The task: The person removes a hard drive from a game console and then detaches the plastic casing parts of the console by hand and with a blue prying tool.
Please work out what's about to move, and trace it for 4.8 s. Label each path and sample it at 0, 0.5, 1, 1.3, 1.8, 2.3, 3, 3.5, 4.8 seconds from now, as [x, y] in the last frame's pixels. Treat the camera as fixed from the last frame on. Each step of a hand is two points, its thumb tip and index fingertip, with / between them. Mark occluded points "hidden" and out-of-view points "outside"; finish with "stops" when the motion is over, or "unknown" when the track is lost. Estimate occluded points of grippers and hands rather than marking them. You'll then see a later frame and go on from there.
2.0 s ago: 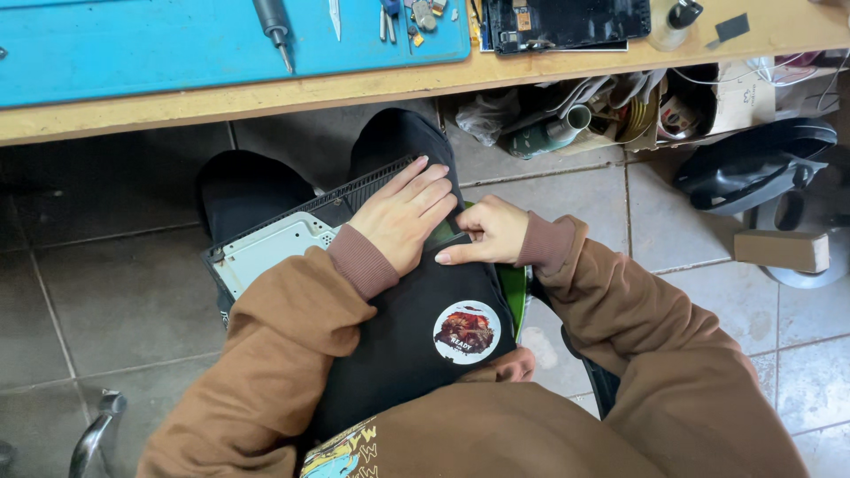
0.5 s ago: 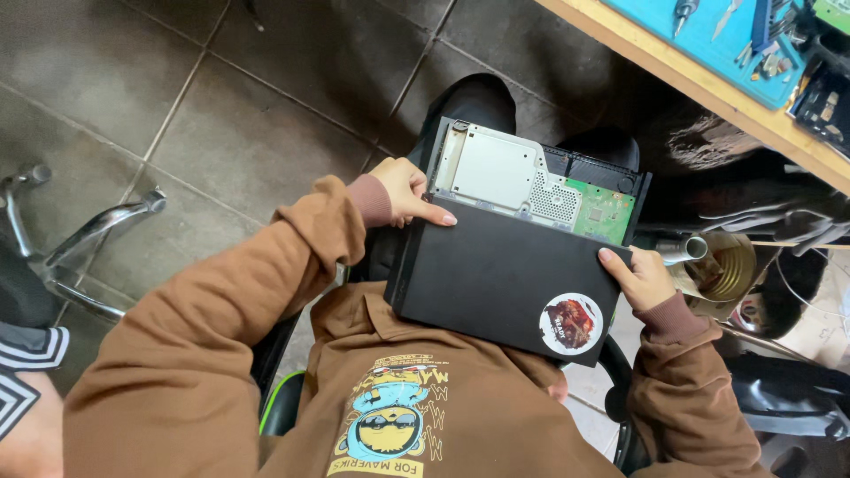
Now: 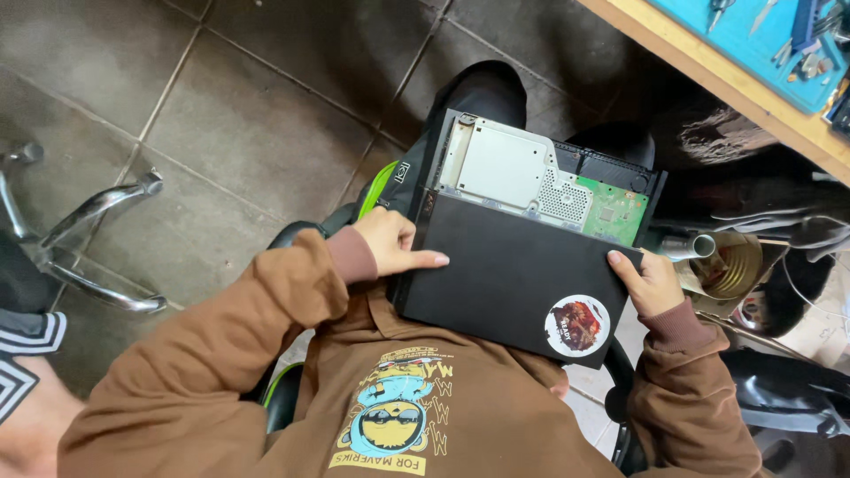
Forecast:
game console body: [527, 239] [526, 236] [528, 236] [528, 243] [524, 244] [511, 242] [497, 232] [460, 198] [534, 229]
black plastic console cover with round sticker: [518, 276] [521, 275] [524, 279] [523, 288] [518, 289] [504, 283] [492, 271] [482, 238] [571, 235]
left hand: [442, 262]/[401, 259] [431, 322]/[385, 307] [429, 321]/[386, 316] [431, 332]/[389, 323] [425, 335]/[386, 322] [504, 156]/[490, 120] [491, 179]/[516, 120] [433, 156]/[443, 89] [573, 294]/[606, 237]
right hand: [614, 255]/[625, 278] [616, 251]/[631, 276] [615, 253]/[615, 265] [615, 259]/[611, 263] [609, 264]/[606, 270] [535, 360]/[528, 391] [533, 319]/[523, 355] [527, 255]/[535, 269] [558, 306]/[602, 283]

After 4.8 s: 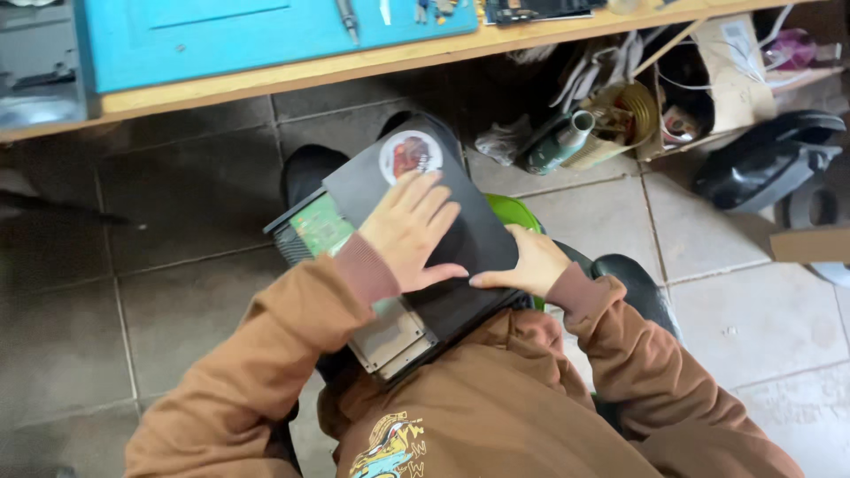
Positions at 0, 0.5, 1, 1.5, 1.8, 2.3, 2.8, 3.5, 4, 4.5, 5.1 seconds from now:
game console body: [396, 246] [415, 246] [409, 235] [413, 232] [415, 231] [410, 232] [405, 232] [405, 238] [405, 240] [412, 236] [415, 240]
black plastic console cover with round sticker: [425, 226] [428, 233] [433, 224] [436, 221] [439, 221] [433, 220] [430, 215] [430, 220] [430, 223] [443, 224] [445, 226]
left hand: [456, 269]/[439, 211] [471, 288]/[483, 220] [520, 238]/[500, 231] [531, 225]/[501, 228] [532, 226]/[506, 228] [531, 230]/[505, 232] [557, 265]/[526, 266] [562, 265]/[533, 270] [560, 271]/[538, 269] [518, 193]/[479, 182] [490, 145]/[450, 152]
right hand: [462, 282]/[495, 231] [483, 295]/[502, 253] [501, 278]/[530, 270] [503, 289]/[533, 269] [502, 287]/[536, 269] [509, 285]/[530, 275] [512, 280]/[540, 295] [507, 299]/[521, 284] [508, 301]/[523, 289] [518, 283]/[549, 293] [520, 283]/[547, 294]

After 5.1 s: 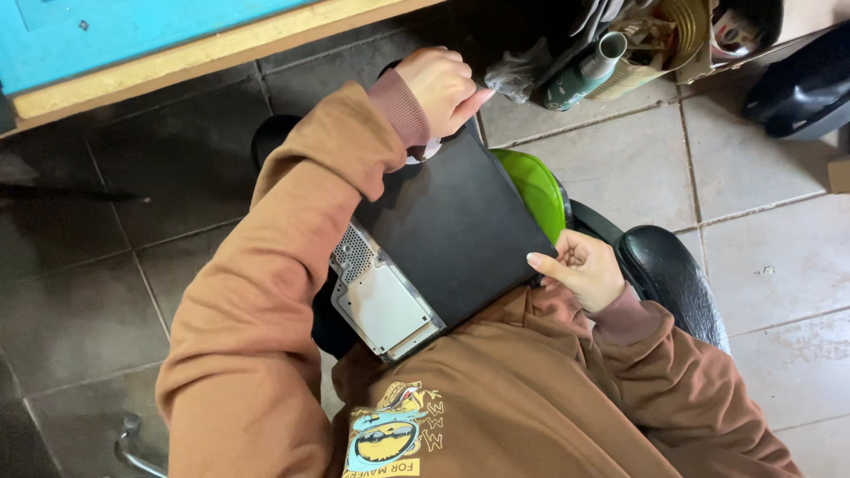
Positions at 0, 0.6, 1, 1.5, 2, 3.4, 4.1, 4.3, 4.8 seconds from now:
game console body: [412, 215] [409, 212] [404, 209] [400, 214] [402, 213] [394, 219] [400, 223] stops
black plastic console cover with round sticker: [445, 197] [446, 190] [436, 192] [439, 185] [437, 187] [456, 174] [513, 161] [536, 204] [665, 238]
left hand: [494, 97]/[448, 107] [489, 199]/[457, 200] [444, 335]/[408, 271] [458, 332]/[409, 268] [459, 329]/[413, 266] [457, 329]/[386, 271] [455, 334]/[384, 274] [456, 337]/[383, 274] [441, 351]/[385, 274]
right hand: [530, 257]/[561, 268] [524, 275]/[526, 292] [477, 293]/[485, 312] [487, 283]/[493, 300] [487, 282]/[495, 297] [525, 264]/[522, 277] [656, 242]/[613, 235] [685, 293]/[663, 325] [786, 385]/[758, 420]

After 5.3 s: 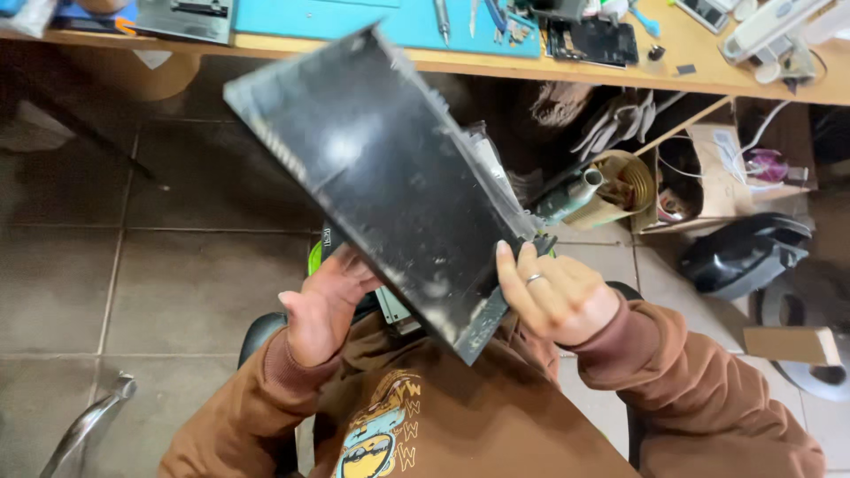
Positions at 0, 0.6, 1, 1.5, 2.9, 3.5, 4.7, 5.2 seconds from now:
game console body: [452, 232] [452, 232] [452, 232] [452, 232] [452, 232] [449, 231] [427, 218] [433, 215]
black plastic console cover with round sticker: [385, 186] [341, 171] [326, 142] outside [264, 0] hidden hidden hidden
left hand: [292, 299]/[368, 236] [304, 227]/[311, 193] [252, 160]/[280, 155] [280, 157]/[301, 153] [333, 237]/[341, 261] [394, 281]/[375, 280] [371, 255]/[353, 253] [354, 221]/[343, 249]
right hand: [521, 271]/[502, 248] [464, 265]/[477, 213] [422, 206]/[413, 183] [331, 54]/[329, 46] [460, 154]/[444, 138] [503, 202]/[520, 195] [493, 204]/[505, 200] [500, 186]/[497, 204]

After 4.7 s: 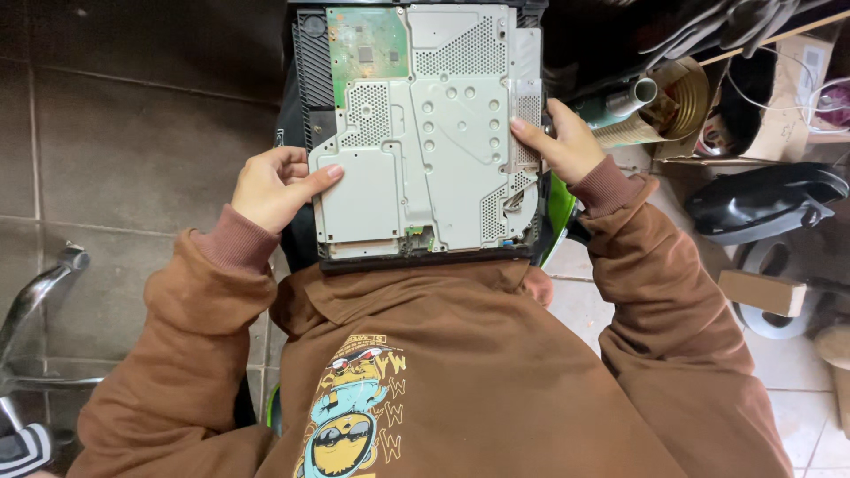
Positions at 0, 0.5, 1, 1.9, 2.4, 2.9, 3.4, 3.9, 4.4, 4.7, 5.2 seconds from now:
game console body: [418, 130] [429, 138] [437, 135] [419, 129] [431, 131] [431, 133] [424, 143] [435, 135] [441, 146] [459, 198] [489, 227]
left hand: [339, 173]/[318, 163] [314, 130]/[297, 169] [293, 101]/[282, 147] [339, 154]/[299, 136] [348, 167]/[308, 136] [279, 29]/[280, 19] [303, 28]/[306, 30] [309, 19]/[310, 27] [290, 20]/[314, 46] [269, 123]/[321, 114] [238, 193]/[319, 191]
right hand: [509, 123]/[525, 116] [526, 105]/[516, 128] [545, 93]/[522, 106] [534, 107]/[537, 76] [557, 121]/[537, 92] [568, 22]/[557, 31] [549, 29]/[535, 42] [553, 21]/[545, 36] [612, 3]/[566, 22] [665, 99]/[611, 101] [699, 206]/[629, 199]

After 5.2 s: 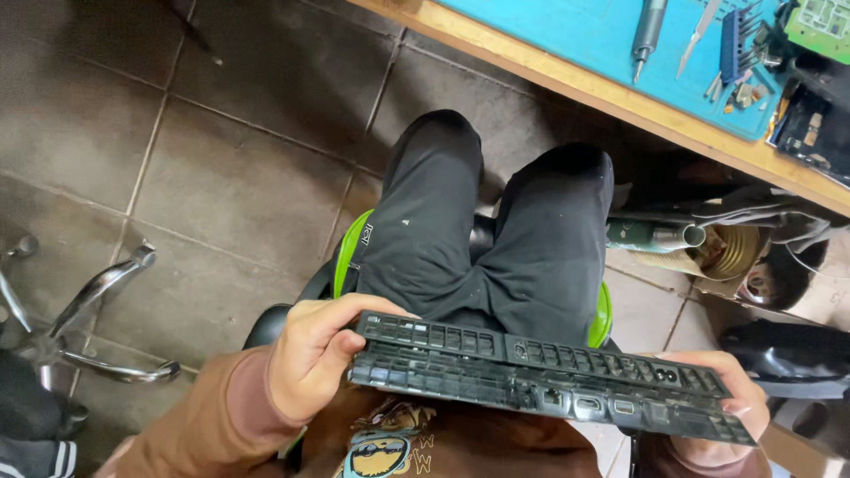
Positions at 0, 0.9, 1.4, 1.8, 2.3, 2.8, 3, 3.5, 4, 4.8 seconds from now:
game console body: [538, 382] [509, 410] [513, 415] [549, 402] [535, 353] [515, 304] [525, 322] [548, 405] [535, 374] [559, 377]
left hand: [353, 335]/[402, 317] [332, 363]/[375, 344] [333, 360]/[378, 342] [347, 372]/[403, 336] [360, 297]/[393, 286] [374, 215]/[398, 229] [375, 240]/[401, 247] [351, 362]/[398, 324] [359, 338]/[401, 298] [375, 333]/[420, 302]
right hand: [734, 400]/[667, 357] [737, 423]/[654, 382] [686, 414]/[651, 380] [750, 417]/[684, 373] [735, 341]/[673, 319] [717, 275]/[646, 261] [733, 304]/[660, 288] [737, 413]/[682, 367] [721, 409]/[656, 351] [740, 406]/[670, 364]

